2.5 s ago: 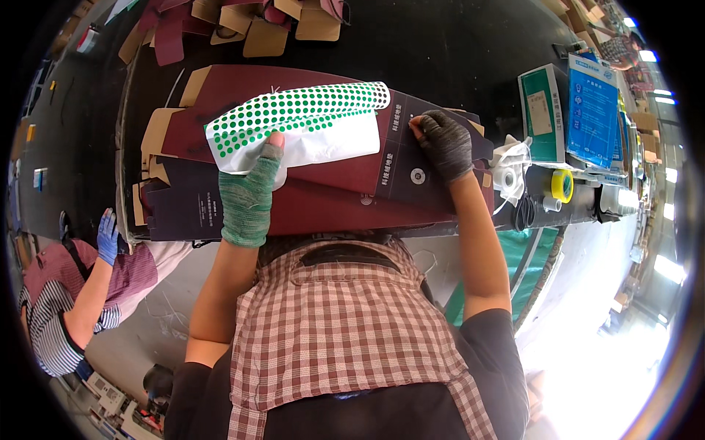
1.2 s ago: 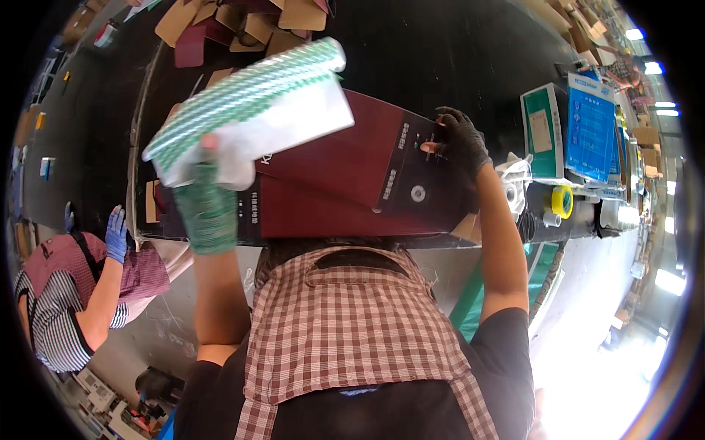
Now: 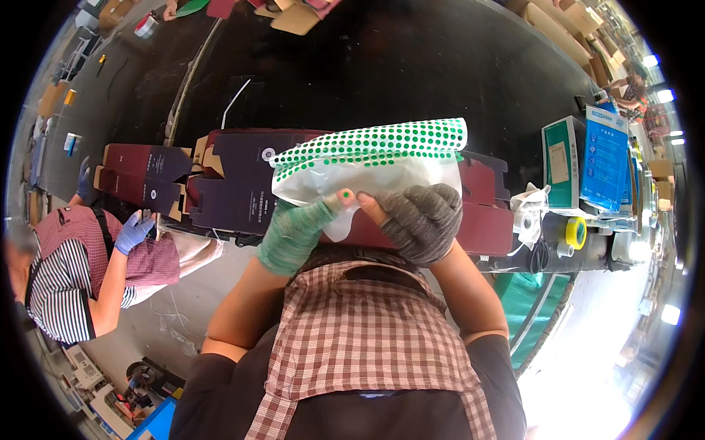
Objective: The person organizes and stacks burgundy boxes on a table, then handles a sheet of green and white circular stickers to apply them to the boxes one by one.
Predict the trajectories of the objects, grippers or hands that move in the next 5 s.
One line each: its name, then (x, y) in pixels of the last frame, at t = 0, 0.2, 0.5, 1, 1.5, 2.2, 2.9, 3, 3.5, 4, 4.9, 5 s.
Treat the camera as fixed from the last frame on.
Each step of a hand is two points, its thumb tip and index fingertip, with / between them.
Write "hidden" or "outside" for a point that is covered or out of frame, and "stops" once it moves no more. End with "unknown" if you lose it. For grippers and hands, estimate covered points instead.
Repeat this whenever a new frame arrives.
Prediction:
white sheet of green dot stickers: (369, 159) (368, 171) (365, 173) (358, 176) (336, 155) (186, 147) (268, 129) (266, 134) (271, 132) (223, 131) (163, 189) (160, 192)
left hand: (344, 187)/(346, 167) (356, 194)/(357, 182) (369, 196)/(367, 183) (376, 198)/(369, 175) (342, 170)/(326, 153) (173, 160)/(164, 156) (254, 128)/(259, 123) (256, 133)/(259, 127) (261, 132)/(264, 127) (201, 142)/(204, 130) (139, 219)/(153, 201) (135, 227)/(147, 209)
right hand: (386, 218)/(365, 195) (380, 227)/(361, 207) (385, 222)/(386, 206) (395, 200)/(396, 184) (457, 195)/(457, 193) (284, 183)/(285, 178) (295, 199)/(292, 193) (297, 203)/(292, 197) (297, 208)/(288, 198) (342, 247)/(336, 209) (392, 229)/(380, 209) (399, 221)/(386, 204)

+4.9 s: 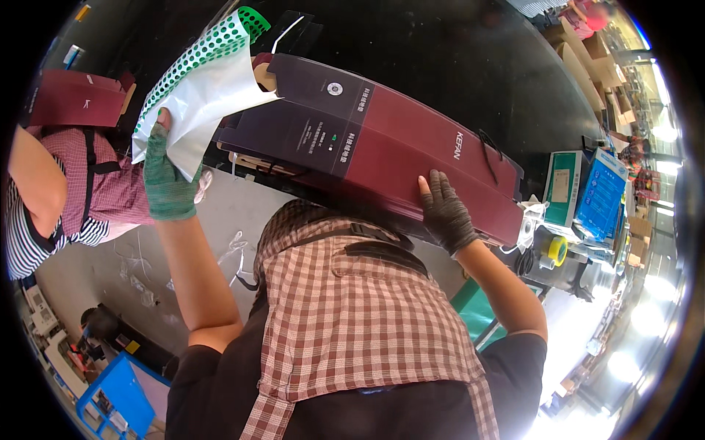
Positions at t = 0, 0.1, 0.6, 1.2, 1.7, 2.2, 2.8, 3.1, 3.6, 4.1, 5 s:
white sheet of green dot stickers: (204, 90) (196, 94) (196, 107) (330, 127) (323, 115) (330, 123) (310, 108) (227, 83) (252, 70) (250, 68) (121, 180)
flat burgundy box: (380, 145) (379, 142) (375, 109) hidden hidden hidden hidden hidden hidden hidden hidden
flat burgundy box: hidden hidden hidden (373, 140) (373, 140) (373, 140) (373, 140) (373, 140) (373, 140) (373, 140) (371, 47)
left hand: (160, 118)/(181, 103) (150, 129)/(167, 113) (140, 161)/(151, 130) (345, 153)/(331, 131) (353, 143)/(338, 116) (338, 134)/(297, 93) (348, 130)/(319, 98) (239, 89)/(211, 79) (250, 70)/(234, 71) (249, 70)/(232, 69) (112, 212)/(105, 209)
right hand: (429, 200)/(424, 177) (439, 194)/(433, 174) (460, 97)/(461, 90) (368, 173)/(368, 151) (370, 150)/(363, 130) (365, 138)/(367, 126) (363, 134)/(361, 127) (344, 123)/(342, 116) (328, 133)/(327, 128) (333, 169)/(328, 142) (415, 48)/(409, 45)

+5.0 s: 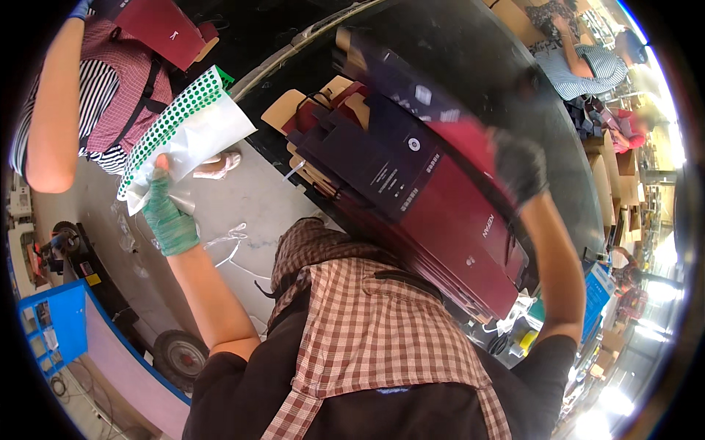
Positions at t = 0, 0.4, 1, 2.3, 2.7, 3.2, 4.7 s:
white sheet of green dot stickers: (185, 134) (252, 130) (421, 173) (384, 108) (368, 107) (361, 99) (431, 167)
flat burgundy box: (452, 123) (399, 3) (427, 43) (427, 43) hidden hidden hidden
left hand: (163, 161)/(153, 153) (226, 156)/(208, 138) (427, 201)/(432, 171) (395, 126)/(382, 101) (381, 121)/(367, 95) (373, 111)/(364, 94) (437, 193)/(437, 165)
right hand: (489, 142)/(485, 137) (397, 11)/(408, 1) (450, 209)/(460, 193) (429, 187)/(432, 183) (401, 194)/(401, 190) (389, 224)/(400, 190) (456, 205)/(468, 189)

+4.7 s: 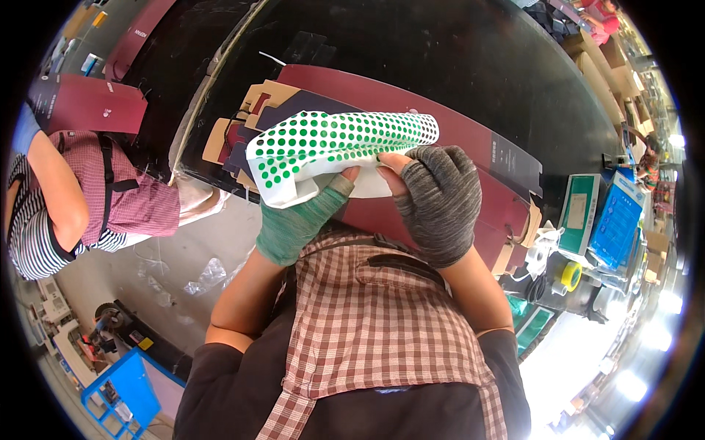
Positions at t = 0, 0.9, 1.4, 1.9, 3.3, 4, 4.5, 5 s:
white sheet of green dot stickers: (336, 148) (322, 167) (338, 163) (343, 164) (371, 148) (407, 152) (372, 120) (351, 130)
left hand: (356, 174)/(342, 143) (349, 199)/(343, 162) (369, 204)/(359, 161) (355, 193)/(353, 160) (321, 194)/(322, 132) (246, 108)/(298, 126) (373, 181)/(370, 139) (365, 162)/(354, 129)
right hand: (390, 176)/(391, 155) (380, 190)/(384, 172) (388, 204)/(384, 179) (389, 193)/(393, 173) (432, 172)/(434, 147) (467, 164)/(450, 156) (440, 164)/(410, 137) (406, 176)/(388, 168)

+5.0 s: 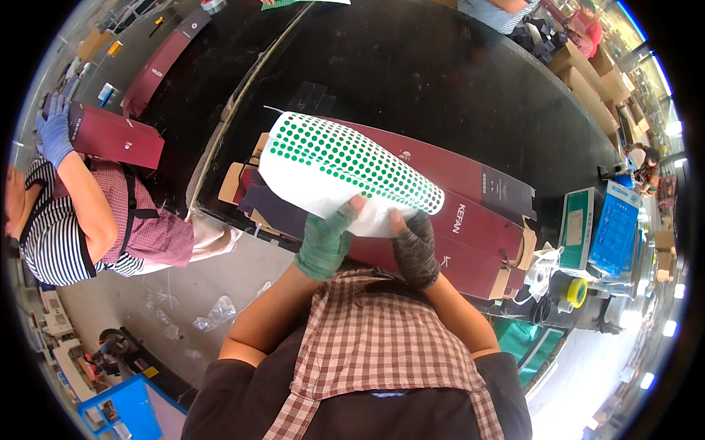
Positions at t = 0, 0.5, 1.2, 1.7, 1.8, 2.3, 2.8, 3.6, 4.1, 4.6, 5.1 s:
white sheet of green dot stickers: (347, 174) (328, 176) (327, 182) (335, 176) (335, 171) (325, 163) (321, 163) (250, 147) (246, 154) (249, 152) (206, 151)
left hand: (358, 200)/(351, 173) (347, 200)/(335, 183) (364, 220)/(352, 199) (365, 214)/(346, 187) (362, 209)/(344, 183) (354, 203)/(335, 181) (351, 204)/(338, 186) (266, 160)/(255, 150) (254, 167)/(245, 159) (257, 165)/(250, 159) (206, 166)/(211, 158)
right hand: (396, 211)/(382, 206) (388, 240)/(396, 232) (378, 218)/(380, 209) (381, 212)/(384, 204) (383, 210)/(385, 201) (372, 203)/(374, 195) (373, 206)/(373, 196) (365, 202)/(365, 198) (348, 220)/(346, 215) (344, 233)/(348, 228) (420, 206)/(435, 175)

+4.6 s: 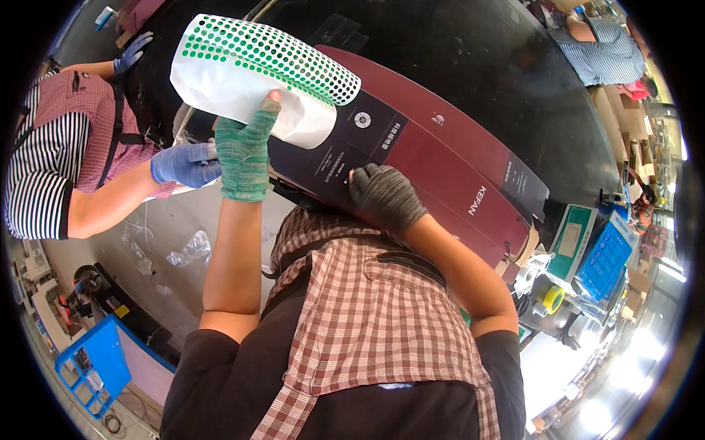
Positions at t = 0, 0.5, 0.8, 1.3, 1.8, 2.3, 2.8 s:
white sheet of green dot stickers: (264, 77) (208, 71) (125, 90) (317, 100) (182, 96) (131, 154) (195, 67)
flat burgundy box: (399, 181) (401, 169) (528, 80) (413, 156) (394, 151) (357, 75) (199, 19)
left hand: (274, 95)/(263, 86) (205, 90)/(212, 81) (110, 120)/(131, 93) (308, 133)/(299, 112) (173, 114)/(176, 105) (121, 166)/(132, 147) (217, 87)/(217, 76)
right hand: (355, 190)/(359, 185) (443, 178)/(465, 149) (548, 169)/(553, 143) (414, 193)/(420, 179) (432, 179)/(463, 144) (409, 34)/(422, 40) (231, 82)/(235, 70)

